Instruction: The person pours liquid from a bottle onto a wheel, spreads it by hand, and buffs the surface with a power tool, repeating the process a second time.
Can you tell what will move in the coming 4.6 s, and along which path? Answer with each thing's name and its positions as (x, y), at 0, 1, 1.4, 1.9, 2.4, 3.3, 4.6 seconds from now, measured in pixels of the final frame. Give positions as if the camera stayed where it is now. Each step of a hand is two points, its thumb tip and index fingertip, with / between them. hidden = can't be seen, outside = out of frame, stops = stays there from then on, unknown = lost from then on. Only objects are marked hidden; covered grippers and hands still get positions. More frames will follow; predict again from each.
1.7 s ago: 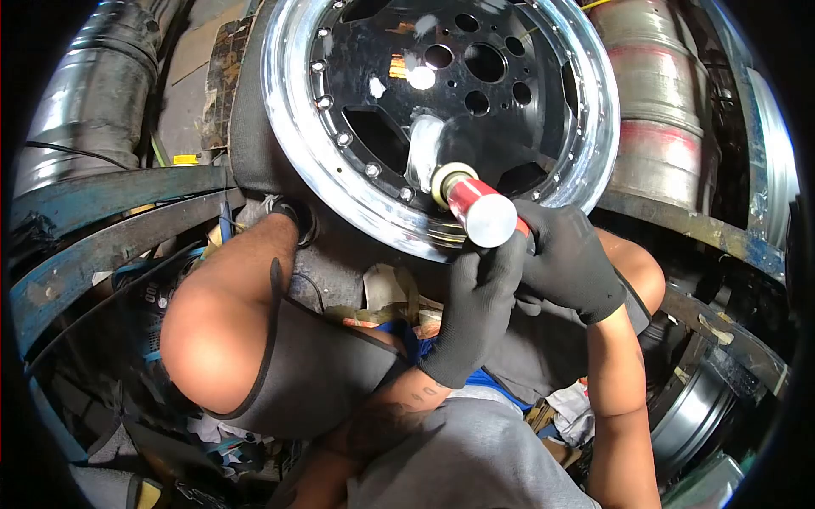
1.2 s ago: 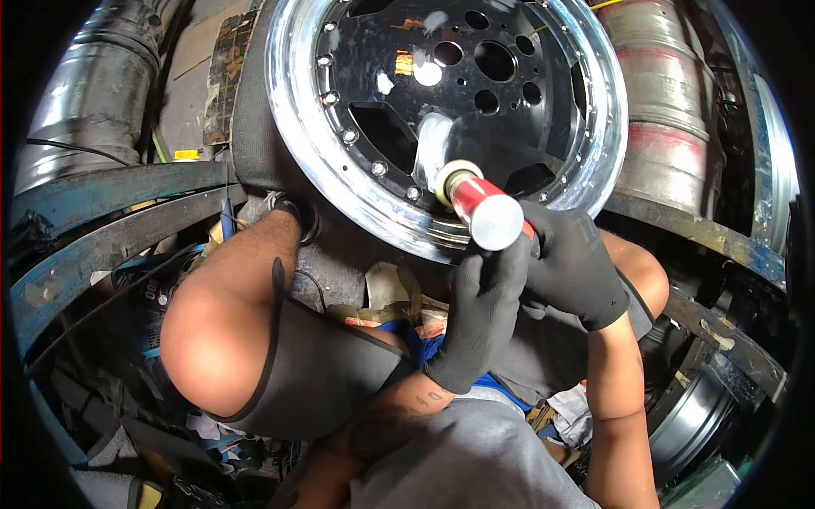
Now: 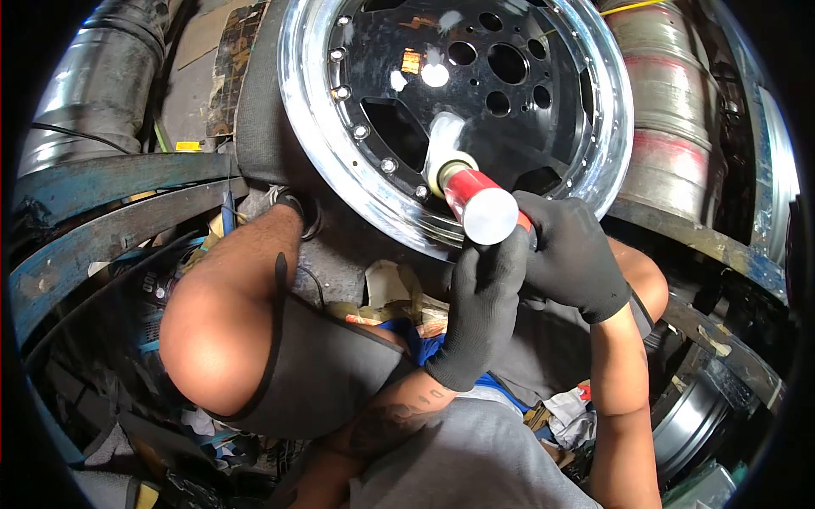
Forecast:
red pneumatic polisher: (479, 204) (474, 199) (476, 201) (487, 197) (498, 185) (486, 179) (507, 144)
left hand: (513, 247)/(507, 216) (513, 280)/(508, 211) (523, 266)/(507, 208) (522, 237)/(504, 204) (531, 220)/(536, 208) (527, 226)/(524, 206) (539, 185)/(541, 182)
right hand: (499, 239)/(513, 223) (492, 234)/(512, 222) (494, 237)/(511, 226) (503, 236)/(519, 222) (510, 225)/(513, 206) (503, 218)/(520, 203) (511, 185)/(512, 165)

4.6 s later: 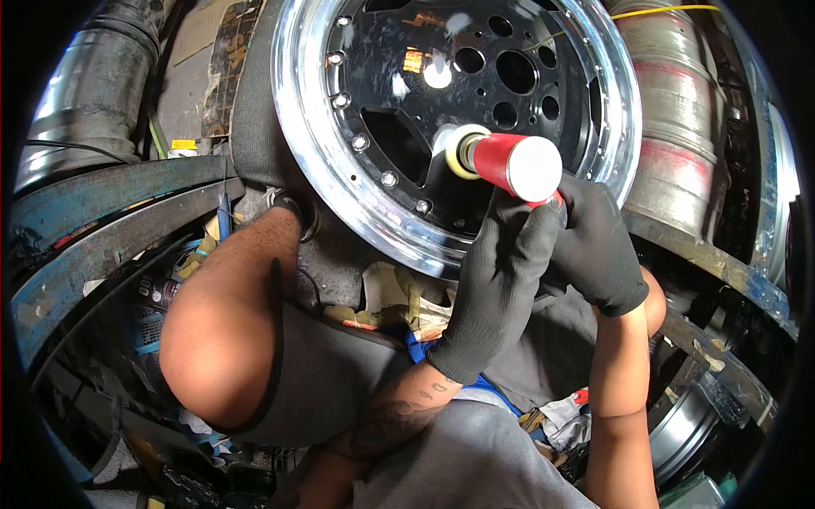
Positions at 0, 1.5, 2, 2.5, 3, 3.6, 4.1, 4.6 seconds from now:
red pneumatic polisher: (514, 164) (497, 164) (485, 185) (488, 215) (520, 145) (486, 174) (544, 165) (477, 172)
left hand: (546, 213)/(547, 205) (536, 221)/(535, 195) (530, 242)/(526, 207) (535, 287)/(518, 237) (544, 207)/(537, 189) (506, 233)/(509, 208) (559, 220)/(553, 208) (481, 231)/(481, 226)
right hand: (517, 210)/(518, 184) (511, 212)/(519, 187) (509, 230)/(519, 208) (504, 257)/(519, 235) (511, 202)/(518, 178) (492, 223)/(513, 205) (535, 211)/(536, 200) (485, 231)/(500, 224)

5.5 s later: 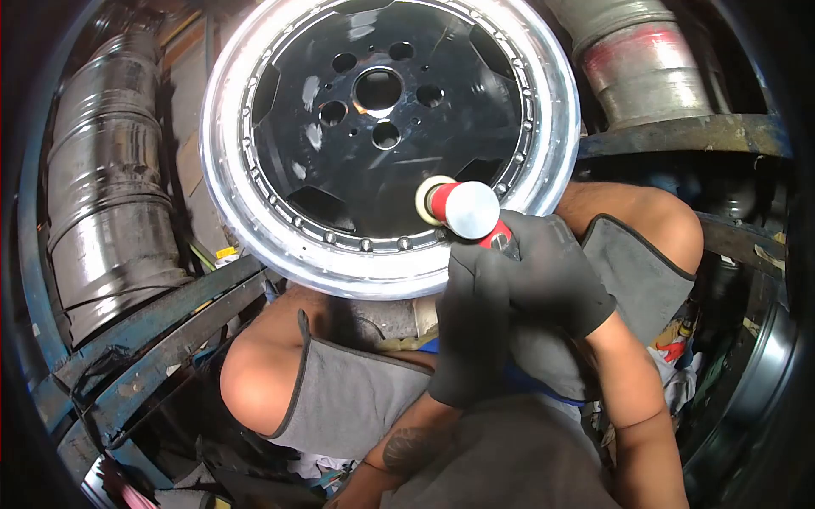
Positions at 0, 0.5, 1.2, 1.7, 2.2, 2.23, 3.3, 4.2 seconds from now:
red pneumatic polisher: (463, 209) (467, 232) (391, 239) (391, 224) (418, 232) (417, 234) (476, 204) (544, 123)
left hand: (515, 287)/(496, 260) (495, 265)/(509, 262) (400, 268)/(425, 265) (407, 273)/(419, 257) (421, 301)/(389, 270) (431, 299)/(399, 266) (558, 291)/(513, 252) (575, 329)/(556, 276)
right hand: (482, 244)/(484, 242) (482, 269)/(487, 241) (408, 267)/(423, 237) (391, 264)/(419, 238) (408, 284)/(436, 250) (408, 282)/(436, 248) (475, 250)/(483, 215) (536, 178)/(535, 176)

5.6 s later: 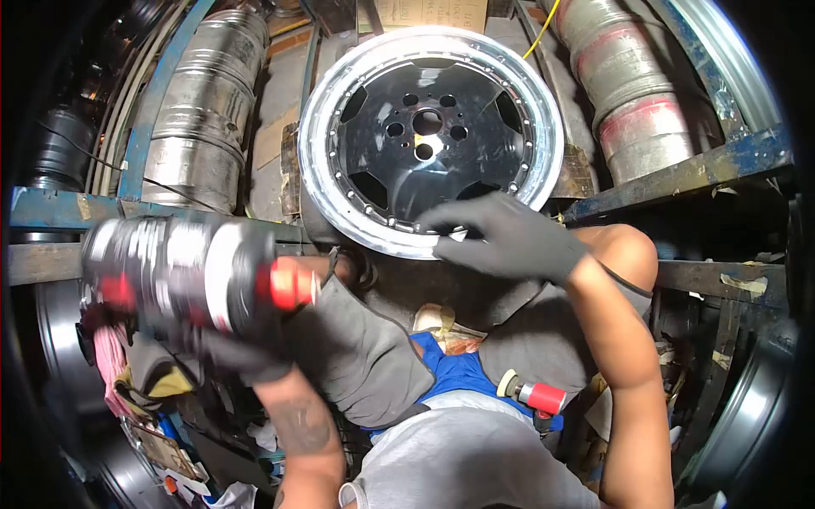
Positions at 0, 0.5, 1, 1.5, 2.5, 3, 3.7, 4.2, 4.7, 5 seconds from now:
black polishing compound bottle with red nozzle: (189, 272) (285, 156) (309, 167) (273, 160) (272, 185) (265, 231) (243, 317) stops
left hand: (158, 267)/(168, 224) (256, 159)/(284, 139) (271, 163)/(295, 142) (254, 165)/(277, 142) (233, 191)/(259, 164) (217, 272)/(258, 225) (241, 324)/(225, 335) (464, 371)/(470, 349) (515, 379)/(526, 367) (508, 385)/(522, 371)
right hand: (443, 252)/(431, 224) (398, 204)/(385, 179) (389, 218)/(397, 196) (422, 188)/(378, 191) (404, 208)/(393, 182) (361, 188)/(341, 144) (407, 223)/(390, 197) (433, 214)/(413, 186) (412, 206)/(394, 173) (421, 211)/(402, 179)

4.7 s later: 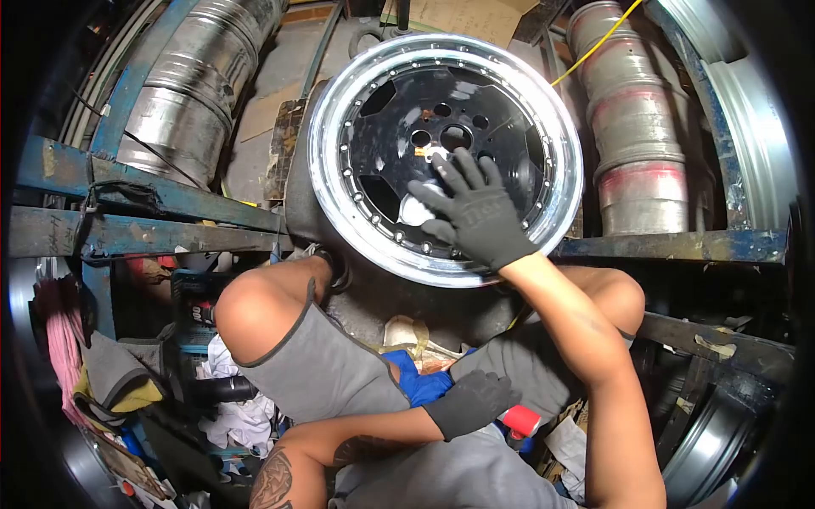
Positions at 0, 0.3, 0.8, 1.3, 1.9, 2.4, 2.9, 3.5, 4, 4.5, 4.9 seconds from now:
red pneumatic polisher: (520, 420) (517, 428) (510, 405) (468, 432) (427, 336) (542, 198) (500, 206) (487, 224) (483, 238) (482, 236) (492, 199)
left hand: (498, 407)/(510, 397) (495, 414)/(510, 402) (487, 402)/(494, 394) (470, 407)/(487, 394) (442, 290)/(434, 280) (519, 265)/(497, 238) (525, 236)/(515, 245) (513, 247)/(510, 258) (509, 262)/(516, 272) (509, 257)/(513, 263) (514, 234)/(505, 242)
right hand: (428, 226)/(417, 187) (439, 234)/(425, 195) (447, 243)/(434, 203) (485, 252)/(467, 203) (492, 309)/(455, 269) (537, 250)/(528, 246) (503, 248)/(505, 234) (496, 259)/(499, 242) (496, 274)/(492, 239) (493, 271)/(493, 242) (496, 241)/(496, 223)

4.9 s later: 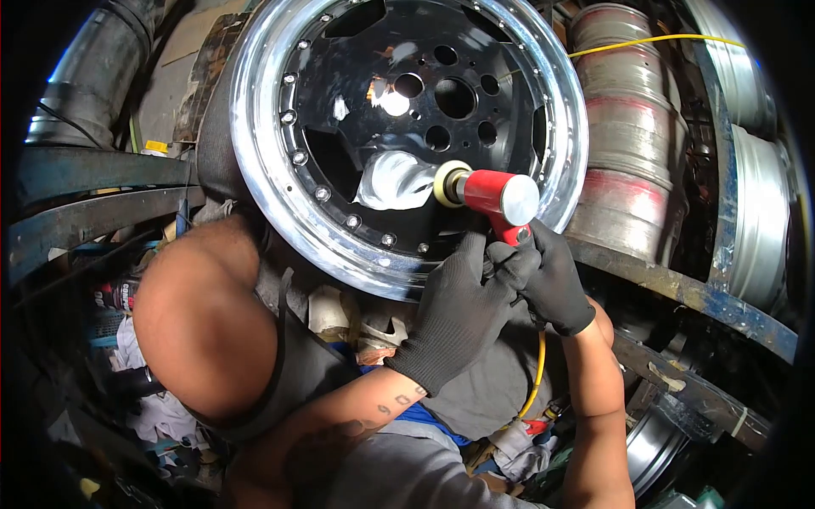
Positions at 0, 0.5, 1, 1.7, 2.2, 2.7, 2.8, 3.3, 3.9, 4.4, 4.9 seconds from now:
red pneumatic polisher: (500, 199) (470, 234) (448, 267) (482, 185) (455, 233) (451, 244) (459, 227) (477, 175) (445, 233) (441, 239) (473, 171)
left hand: (530, 261)/(500, 255) (512, 280)/(502, 280) (496, 303)/(496, 294) (519, 250)/(488, 254) (503, 280)/(490, 283) (493, 288)/(492, 288) (501, 271)/(494, 274) (519, 232)/(491, 245) (485, 282)/(475, 282) (481, 289)/(475, 286) (508, 228)/(485, 239)
right hand: (493, 254)/(492, 227) (475, 293)/(475, 246) (472, 308)/(469, 262) (477, 252)/(477, 216) (468, 289)/(465, 247) (459, 294)/(466, 250) (460, 278)/(471, 242) (474, 242)/(471, 211) (454, 287)/(453, 251) (446, 286)/(453, 249) (468, 235)/(469, 203)

